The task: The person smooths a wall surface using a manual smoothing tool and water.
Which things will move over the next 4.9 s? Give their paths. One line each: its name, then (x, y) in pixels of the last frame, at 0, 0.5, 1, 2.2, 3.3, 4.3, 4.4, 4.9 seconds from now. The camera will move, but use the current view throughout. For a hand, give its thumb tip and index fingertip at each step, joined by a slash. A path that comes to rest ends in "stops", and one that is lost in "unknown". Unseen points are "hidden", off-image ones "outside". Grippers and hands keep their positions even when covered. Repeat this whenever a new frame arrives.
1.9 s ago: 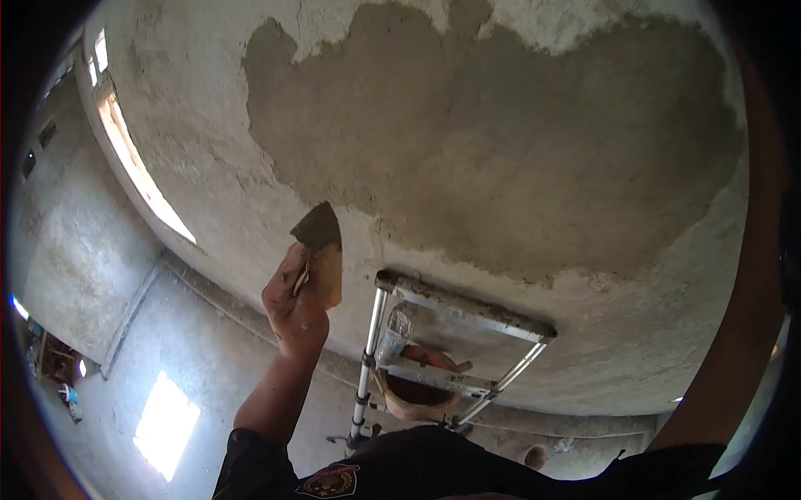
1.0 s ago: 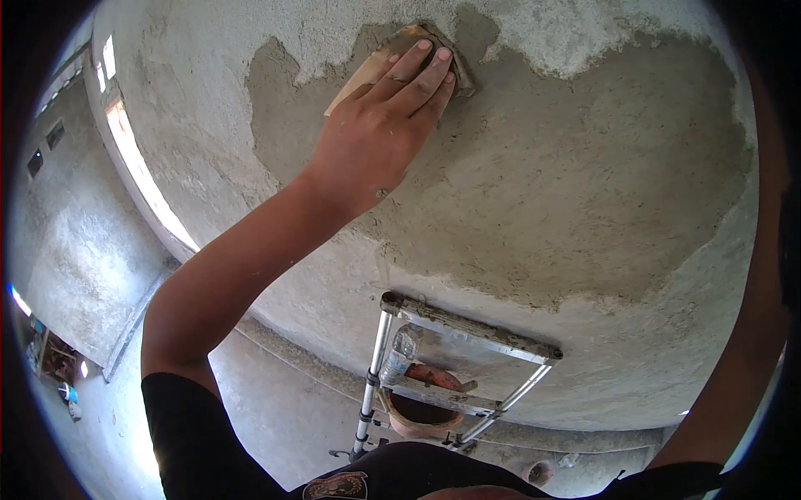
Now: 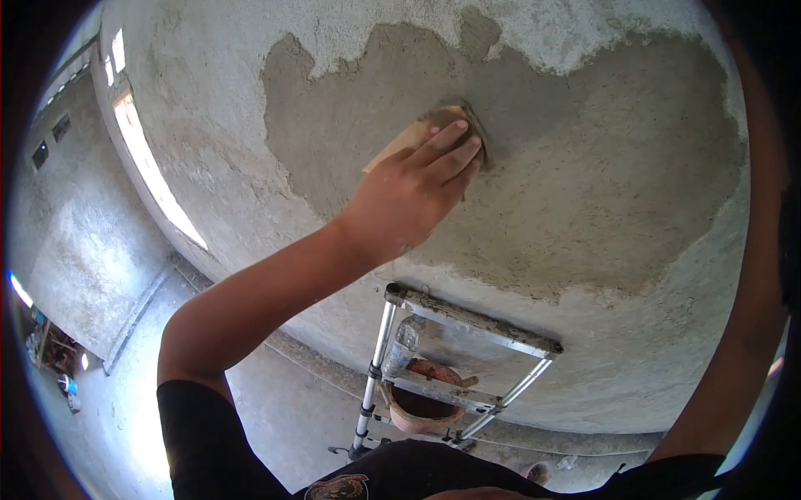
cement-stained brown smoothing pad: (433, 134) (460, 118) (465, 122) (418, 51) (402, 67) (413, 69) (418, 86) (430, 125)
left hand: (431, 172)/(474, 156) (473, 163)/(496, 140) (449, 169)/(499, 143) (408, 107)/(446, 91) (388, 123)/(436, 86) (397, 122)/(445, 92) (393, 131)/(445, 106) (420, 175)/(456, 158)

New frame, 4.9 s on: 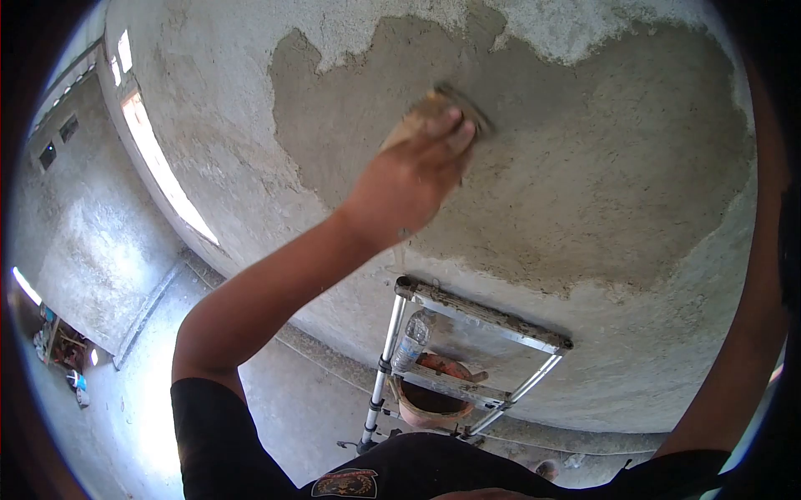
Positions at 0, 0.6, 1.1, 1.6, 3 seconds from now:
cement-stained brown smoothing pad: (438, 116) (412, 380) (392, 365) (423, 368) hidden
left hand: (429, 167)/(464, 149) (402, 367)/(414, 366) (377, 357)/(390, 351) (395, 361)/(389, 345) (417, 336)/(396, 318)

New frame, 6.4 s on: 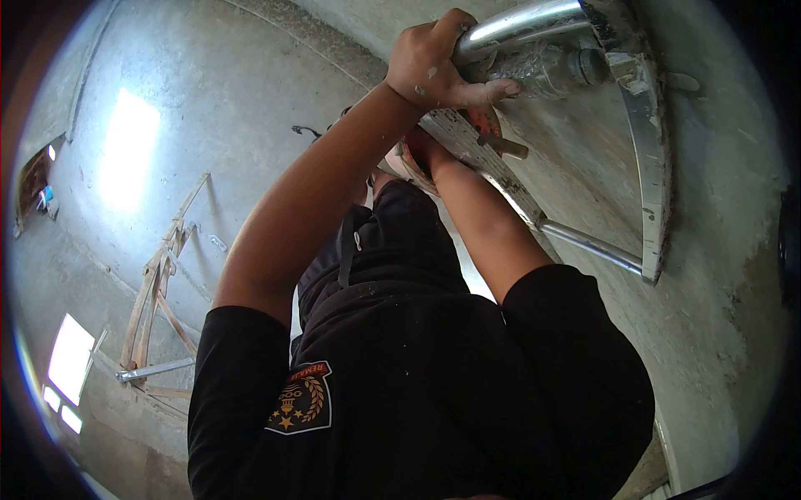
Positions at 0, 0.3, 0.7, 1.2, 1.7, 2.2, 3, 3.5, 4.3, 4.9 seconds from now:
cement-stained brown smoothing pad: hidden hidden (442, 185) (468, 184) (469, 176) (473, 184) (468, 171) (465, 200) hidden hidden
left hand: (514, 95)/(475, 28) (514, 94)/(474, 28) (514, 87)/(472, 25) (515, 82)/(477, 15) (512, 96)/(476, 25) (510, 150)/(504, 94) (533, 153)/(510, 99) (514, 118)/(501, 57) (518, 112)/(496, 72) (518, 112)/(493, 76)

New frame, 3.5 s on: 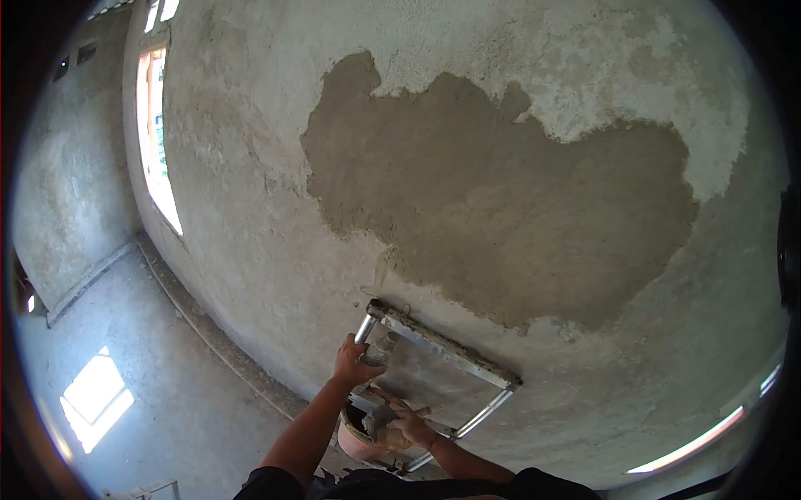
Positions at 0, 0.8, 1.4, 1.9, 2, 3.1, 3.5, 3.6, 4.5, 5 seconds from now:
cement-stained brown smoothing pad: (389, 430) (531, 221) (515, 134) (495, 143) (487, 156) (476, 164) (490, 137) (475, 158) (507, 388) (485, 414)
right hand: (387, 421)/(382, 409) (535, 216)/(534, 207) (529, 157)/(522, 127) (501, 158)/(495, 140) (499, 171)/(489, 153) (481, 177)/(474, 158) (492, 156)/(489, 137) (477, 175)/(473, 158) (511, 392)/(503, 374) (484, 416)/(487, 400)

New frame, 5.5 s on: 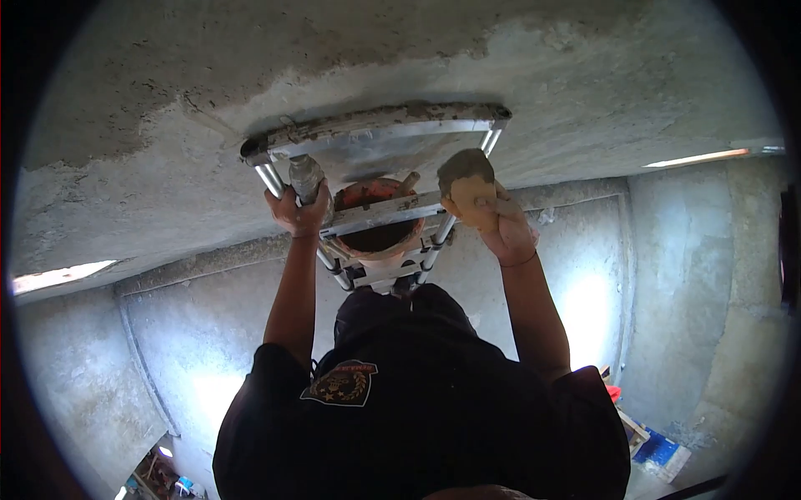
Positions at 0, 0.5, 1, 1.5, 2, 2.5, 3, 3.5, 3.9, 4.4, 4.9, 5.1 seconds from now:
cement-stained brown smoothing pad: (468, 189) (481, 223) (500, 222) (600, 82) hidden hidden hidden hidden (230, 77) (482, 152) (545, 216) (540, 214)
right hand: (482, 202)/(470, 176) (488, 225)/(480, 214) (516, 219)/(510, 208) (627, 129)/(621, 83) unknown

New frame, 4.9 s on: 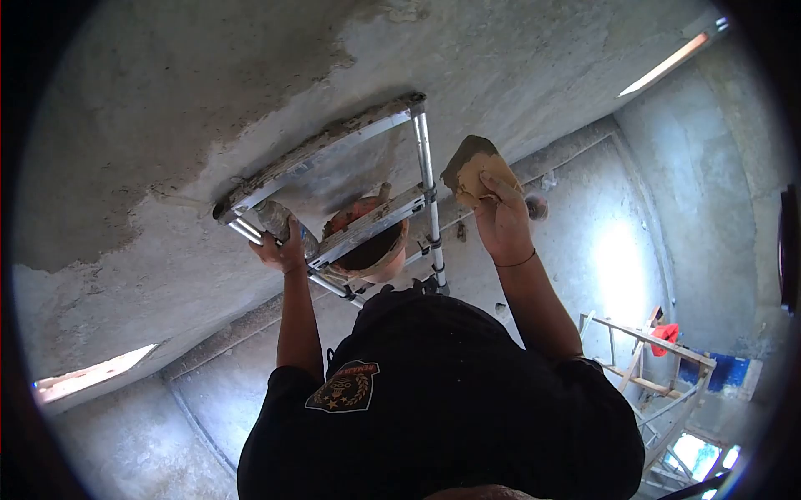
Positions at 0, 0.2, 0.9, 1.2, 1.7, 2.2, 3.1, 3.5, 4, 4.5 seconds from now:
cement-stained brown smoothing pad: (479, 172) (479, 174) (495, 188) (486, 187) (477, 201) (474, 197) (477, 201) (473, 206) (514, 182) (506, 178)
clear plastic water bottle: (280, 225) (280, 225) (303, 242) (381, 245) (438, 241) (450, 246) (449, 256) (444, 257) (425, 244) (425, 244)
left hand: (291, 218)/(273, 229) (291, 217)/(273, 230) (318, 238)/(290, 231) (396, 255)/(367, 213) (442, 268)/(443, 233) (454, 274)/(457, 237) (449, 282)/(452, 246) (447, 284)/(456, 243) (435, 276)/(438, 239) (433, 268)/(429, 237)
right hand: (487, 176)/(478, 158) (487, 178)/(481, 163) (507, 197)/(501, 182) (496, 196)/(493, 183) (494, 207)/(486, 189) (475, 202)/(493, 186) (466, 217)/(477, 183) (469, 217)/(476, 193) (511, 193)/(501, 175) (512, 186)/(481, 164)

